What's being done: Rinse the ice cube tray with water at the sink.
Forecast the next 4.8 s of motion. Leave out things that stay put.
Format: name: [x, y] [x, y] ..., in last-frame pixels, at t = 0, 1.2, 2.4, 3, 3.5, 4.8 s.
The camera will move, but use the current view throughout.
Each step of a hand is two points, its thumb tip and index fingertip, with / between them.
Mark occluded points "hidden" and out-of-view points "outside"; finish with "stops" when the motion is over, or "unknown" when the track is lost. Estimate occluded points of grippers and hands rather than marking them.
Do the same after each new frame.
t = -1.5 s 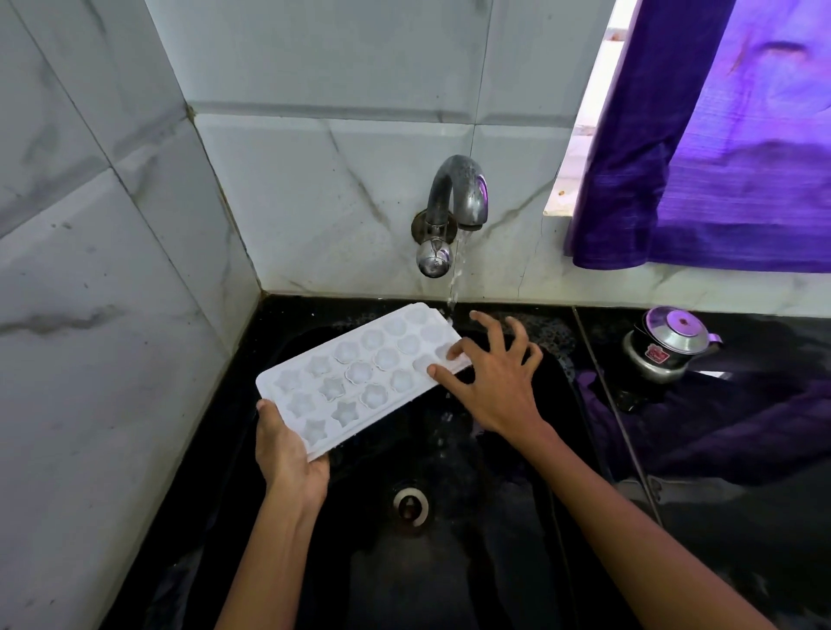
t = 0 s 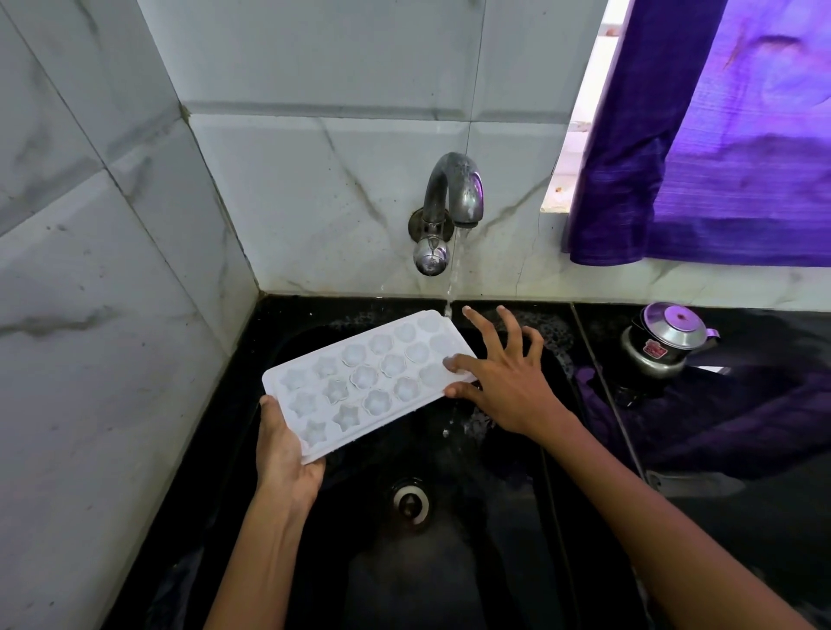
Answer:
white ice cube tray: [369, 383] [410, 384] [399, 387] [397, 373] [393, 372] [379, 355]
left hand: [272, 388]/[309, 381] [309, 376]/[342, 372] [305, 371]/[341, 368] [304, 364]/[334, 362] [301, 361]/[334, 359] [288, 364]/[317, 354]
right hand: [440, 386]/[449, 367] [453, 358]/[465, 348] [458, 381]/[453, 369] [437, 364]/[437, 354] [428, 377]/[438, 358] [418, 363]/[432, 343]

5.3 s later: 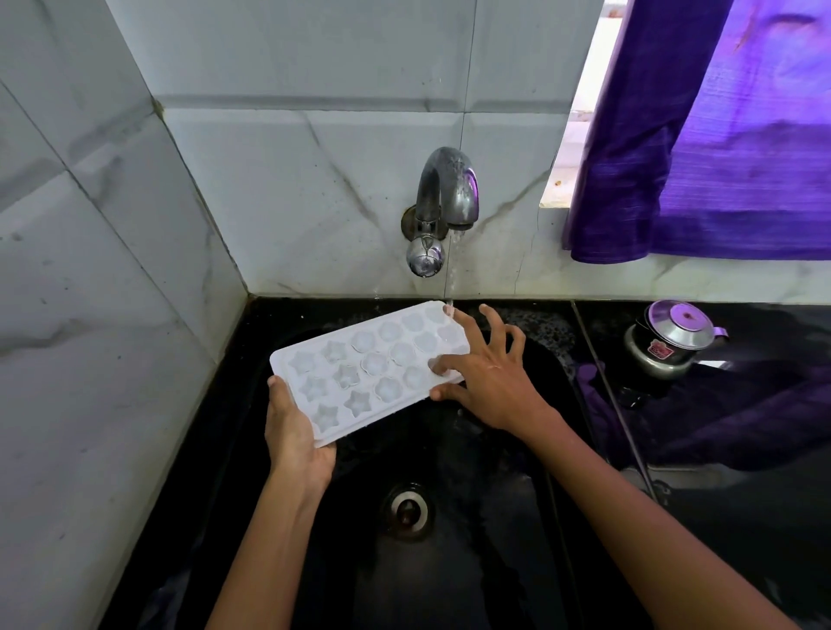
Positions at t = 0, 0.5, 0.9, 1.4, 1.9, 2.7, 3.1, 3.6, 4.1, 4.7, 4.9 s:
white ice cube tray: [373, 370] [376, 371] [394, 380] [430, 378] [430, 393] [421, 385] [425, 385] [413, 370] [414, 357] [418, 363] [405, 344]
left hand: [274, 374]/[310, 364] [278, 376]/[317, 365] [295, 381]/[336, 371] [329, 365]/[367, 363] [331, 374]/[371, 374] [317, 359]/[358, 360] [320, 366]/[360, 362] [311, 354]/[348, 350] [314, 335]/[352, 333] [320, 351]/[360, 347] [309, 355]/[347, 343]
right hand: [428, 389]/[435, 369] [430, 393]/[444, 382] [448, 406]/[450, 386] [433, 361]/[435, 341] [437, 372]/[436, 362] [430, 366]/[439, 363] [431, 367]/[442, 358] [429, 375]/[424, 360] [430, 366]/[437, 357] [439, 365]/[445, 359] [436, 362]/[442, 350]

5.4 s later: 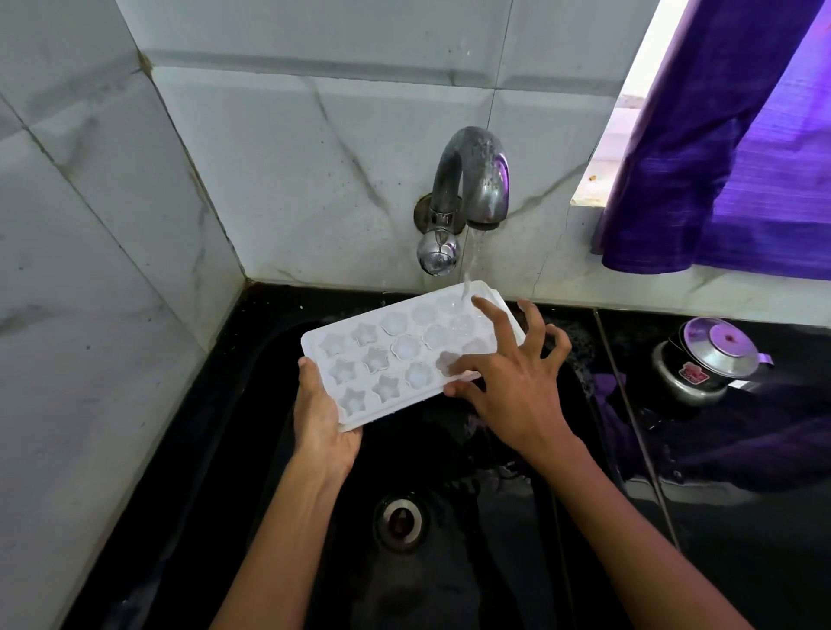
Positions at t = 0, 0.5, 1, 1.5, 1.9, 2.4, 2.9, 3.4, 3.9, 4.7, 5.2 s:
white ice cube tray: [412, 353] [411, 358] [435, 377] [476, 376] [455, 384] [465, 388] [469, 402] [462, 371] [461, 382] [429, 368] [435, 358]
left hand: [309, 354]/[350, 343] [308, 355]/[350, 345] [326, 364]/[373, 360] [360, 354]/[402, 355] [341, 361]/[387, 362] [346, 360]/[394, 361] [355, 373]/[399, 376] [352, 352]/[398, 356] [354, 360]/[395, 366] [325, 365]/[367, 362] [334, 357]/[370, 350]
right hand: [446, 394]/[450, 375] [443, 399]/[449, 382] [453, 420]/[459, 404] [435, 352]/[442, 340] [418, 365]/[421, 352] [424, 366]/[432, 358] [432, 386]/[450, 374] [429, 373]/[441, 367] [434, 396]/[442, 389] [418, 391]/[437, 376] [427, 408]/[440, 387]

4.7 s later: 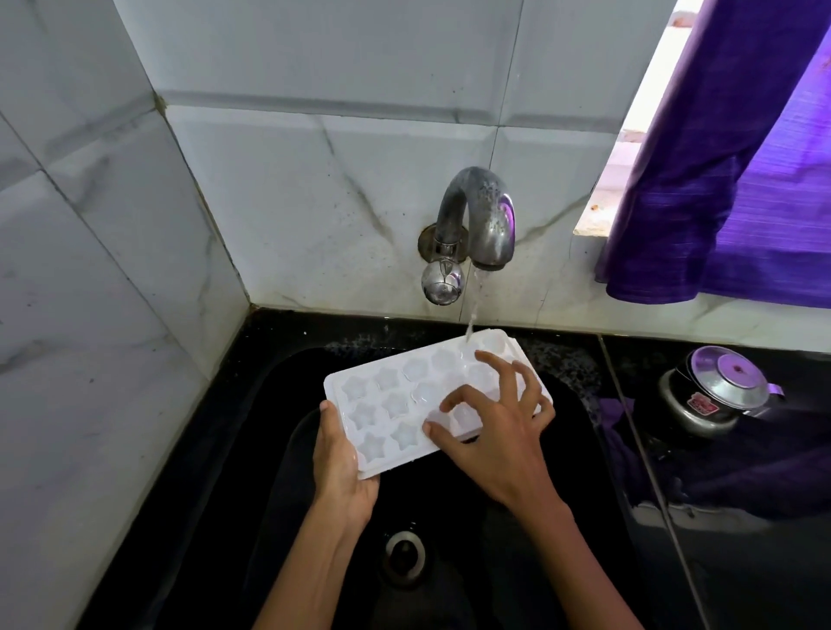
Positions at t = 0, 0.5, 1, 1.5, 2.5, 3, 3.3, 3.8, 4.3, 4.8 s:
white ice cube tray: [434, 401] [440, 391] [459, 405] [464, 405] [510, 434] [504, 432] [505, 434] [486, 416] [492, 415] [497, 406]
left hand: [329, 399]/[371, 394] [338, 390]/[374, 382] [355, 386]/[387, 385] [359, 390]/[392, 387] [394, 403]/[428, 407] [390, 403]/[426, 408] [390, 404]/[426, 410] [377, 397]/[419, 402] [386, 391]/[421, 397] [387, 382]/[424, 385]
right hand: [422, 428]/[442, 412] [432, 444]/[445, 423] [440, 461]/[454, 436] [445, 458]/[457, 435] [440, 412]/[448, 403] [445, 410]/[442, 405] [442, 412]/[444, 403] [422, 430]/[426, 408] [437, 429]/[436, 409] [436, 422]/[449, 414]

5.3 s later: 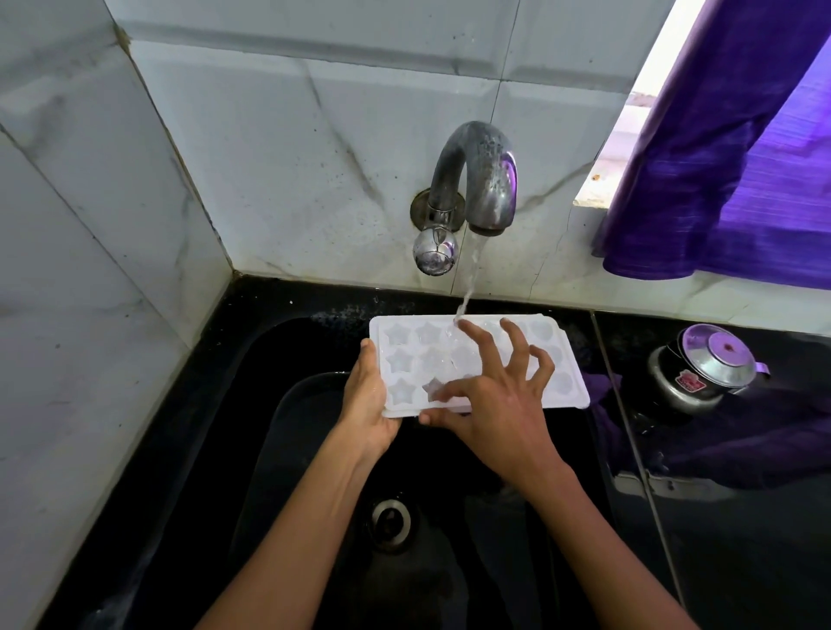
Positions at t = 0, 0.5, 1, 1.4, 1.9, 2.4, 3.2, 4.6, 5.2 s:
white ice cube tray: [475, 365] [475, 368] [521, 396] [521, 406] [516, 403] [515, 387] [496, 371] [453, 390] [416, 382]
left hand: [367, 341]/[407, 345] [370, 343]/[408, 348] [407, 358]/[446, 375] [407, 367]/[449, 384] [399, 365]/[443, 379] [401, 351]/[446, 363] [388, 341]/[428, 354] [341, 347]/[392, 355] [303, 350]/[348, 350]
right hand: [416, 419]/[433, 403] [419, 416]/[427, 393] [416, 380]/[427, 359] [415, 391]/[434, 368] [412, 387]/[436, 367] [409, 397]/[431, 375] [404, 417]/[419, 416] [411, 225]/[417, 246] [416, 243]/[416, 244]

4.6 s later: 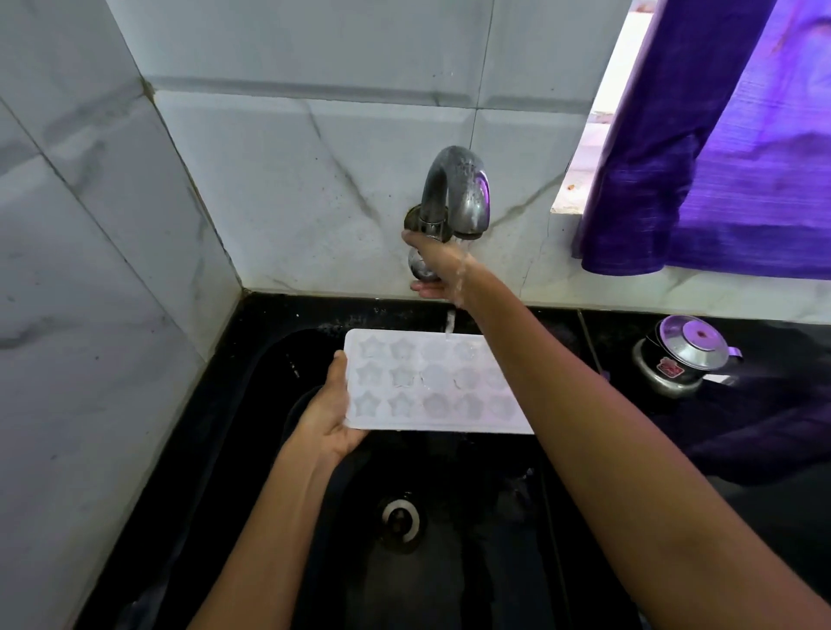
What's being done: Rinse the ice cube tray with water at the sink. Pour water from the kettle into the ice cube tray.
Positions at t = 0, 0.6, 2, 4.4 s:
white ice cube tray: [448, 382] [415, 378] [406, 519] outside
left hand: [345, 348]/[391, 353] [310, 353]/[351, 352] [303, 501]/[318, 510] [742, 525]/[773, 524]
right hand: [403, 236]/[409, 255] [408, 252]/[408, 253] [507, 525]/[499, 514] outside

